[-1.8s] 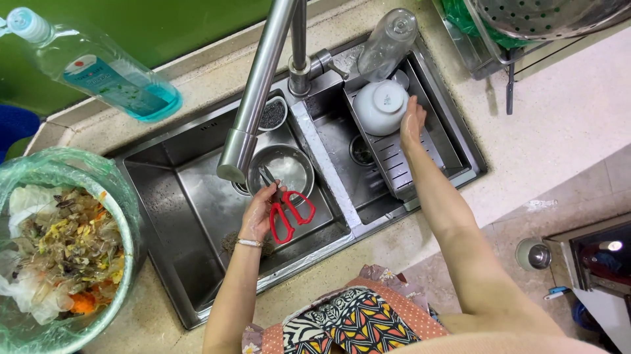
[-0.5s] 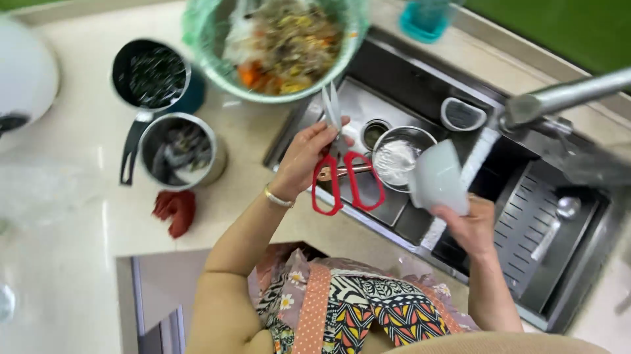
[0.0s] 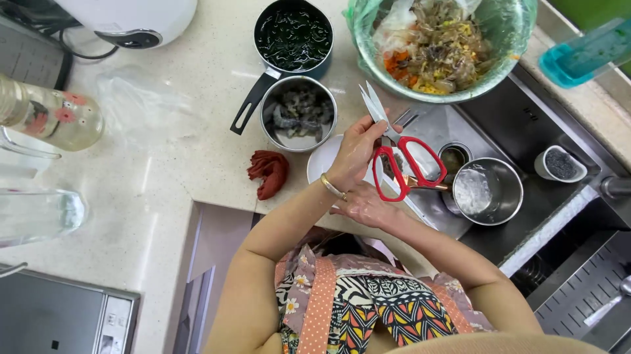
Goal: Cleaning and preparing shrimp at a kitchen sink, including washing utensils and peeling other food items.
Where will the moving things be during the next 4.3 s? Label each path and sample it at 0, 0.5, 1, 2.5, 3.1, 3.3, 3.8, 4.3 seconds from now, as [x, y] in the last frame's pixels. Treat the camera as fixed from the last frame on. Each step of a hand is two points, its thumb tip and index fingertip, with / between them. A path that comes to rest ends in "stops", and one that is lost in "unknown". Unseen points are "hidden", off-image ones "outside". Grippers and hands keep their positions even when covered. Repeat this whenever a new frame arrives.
red-handled kitchen scissors: [394, 146] [398, 157] [429, 192] [402, 229] [397, 227] [394, 227] [395, 225] [400, 224]
white bowl: [335, 165] [371, 176] stops
raw peeled shrimp: hidden hidden hidden [359, 171] [362, 176] [372, 176] [360, 180] hidden
left hand: [383, 122]/[390, 111] [402, 136]/[407, 137] [324, 133]/[328, 133] [359, 174]/[362, 169] [364, 179]/[364, 171] [365, 174]/[368, 169] [374, 186]/[369, 176] [311, 112]/[313, 102]
right hand: [334, 214]/[337, 200] [390, 187]/[419, 140] [416, 206]/[419, 181] [399, 232]/[386, 221] [393, 231]/[382, 223] [393, 233]/[378, 222] [389, 229]/[381, 221] [402, 227]/[385, 219]

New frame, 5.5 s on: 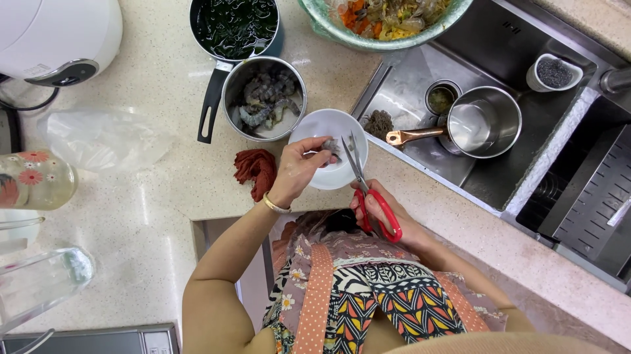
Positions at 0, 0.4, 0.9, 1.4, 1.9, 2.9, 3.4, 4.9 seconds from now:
left hand: [327, 155]/[331, 142] [333, 161]/[332, 153] [334, 163]/[327, 150] [268, 96]/[272, 88] [318, 149]/[320, 142] [326, 158]/[326, 155] [330, 161]/[327, 158] [322, 146]/[326, 142]
right hand: [368, 196]/[350, 187] [358, 200]/[351, 194] [359, 207]/[354, 199] [366, 200]/[353, 190] [358, 207]/[343, 191] [356, 204]/[348, 197] [355, 207]/[352, 199] [363, 203]/[349, 192]

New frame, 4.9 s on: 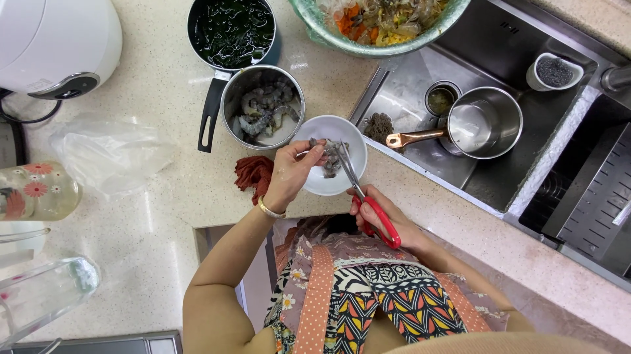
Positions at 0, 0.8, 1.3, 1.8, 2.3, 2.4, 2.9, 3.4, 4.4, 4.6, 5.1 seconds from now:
raw peeled shrimp: [326, 148] [333, 160] [331, 161] hidden hidden hidden hidden hidden hidden hidden hidden
raw peeled shrimp: hidden hidden hidden hidden [257, 102] [258, 108] [321, 152] [328, 151] [331, 154] [328, 158] hidden
left hand: [321, 149]/[325, 145] [328, 164]/[329, 157] [333, 167]/[331, 161] [259, 117]/[257, 95] [252, 107]/[255, 100] [259, 110]/[258, 100] [318, 162]/[324, 154] [329, 159]/[332, 152] [333, 161]/[333, 154] [336, 163]/[333, 157] [324, 174]/[328, 171]

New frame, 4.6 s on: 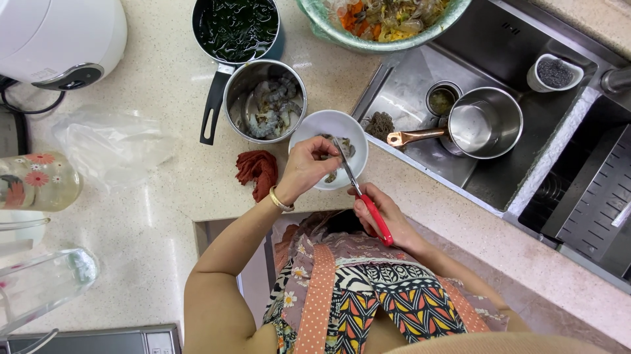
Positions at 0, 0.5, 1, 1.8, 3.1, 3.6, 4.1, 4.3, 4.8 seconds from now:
raw shrimp piece: hidden hidden [330, 146] [337, 161] hidden hidden hidden hidden hidden
raw peeled shrimp: hidden hidden hidden hidden hidden [315, 135] [333, 149] [334, 159] [333, 159]
left hand: [338, 161]/[336, 155] [326, 171]/[330, 169] [328, 156]/[326, 147] [338, 163]/[335, 152] [273, 104]/[272, 96] [309, 140]/[314, 138] [325, 155]/[327, 145] [335, 165]/[331, 160] [335, 165]/[331, 158]
right hand: [355, 202]/[348, 195] [367, 194]/[354, 190] [368, 203]/[355, 194] [358, 199]/[344, 193] [363, 199]/[349, 197] [359, 205]/[344, 194] [361, 204]/[348, 195] [356, 207]/[347, 196] [353, 209]/[347, 193]

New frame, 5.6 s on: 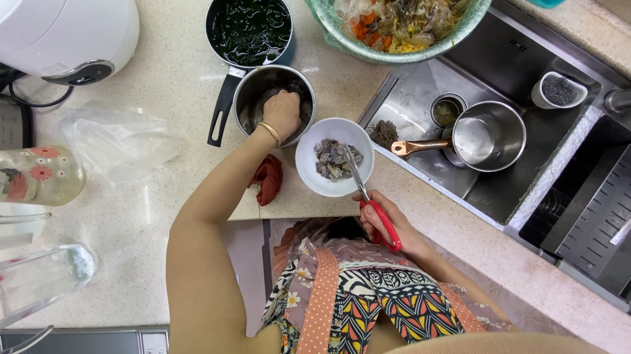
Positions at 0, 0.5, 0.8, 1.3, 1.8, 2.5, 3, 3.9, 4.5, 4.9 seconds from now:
raw peeled shrimp: hidden hidden [295, 99] [333, 151] [330, 149] [341, 155] [342, 165] hidden hidden hidden
raw peeled shrimp: hidden hidden hidden hidden hidden hidden hidden hidden [281, 100] [338, 162]
left hand: [294, 111]/[293, 107] [296, 124]/[286, 112] [294, 112]/[286, 106] [337, 165]/[336, 156] [336, 159]/[338, 151] [334, 159]/[338, 150] [341, 171]/[339, 165] [278, 104]/[274, 90] [278, 102]/[274, 100] [340, 172]/[339, 177]

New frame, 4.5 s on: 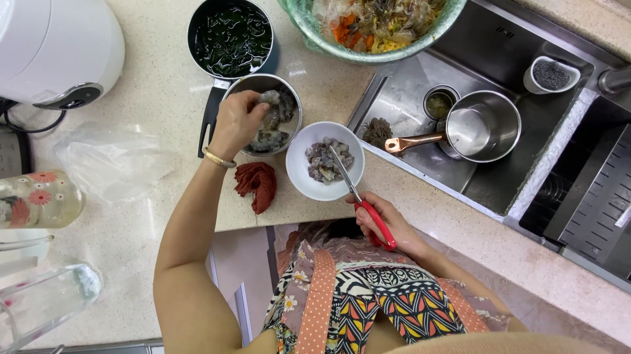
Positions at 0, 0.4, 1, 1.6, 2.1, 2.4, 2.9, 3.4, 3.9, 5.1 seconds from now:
raw peeled shrimp: [270, 104] [331, 163] [317, 157] [326, 160] [327, 168] hidden hidden hidden hidden hidden
left hand: [267, 106]/[264, 104] [333, 172]/[333, 177] [317, 162]/[320, 158] [321, 165]/[323, 159] [332, 174]/[328, 170] [298, 125]/[295, 120] [278, 119]/[273, 113] [319, 156]/[322, 149] [320, 168]/[323, 162] [318, 149]/[317, 144]

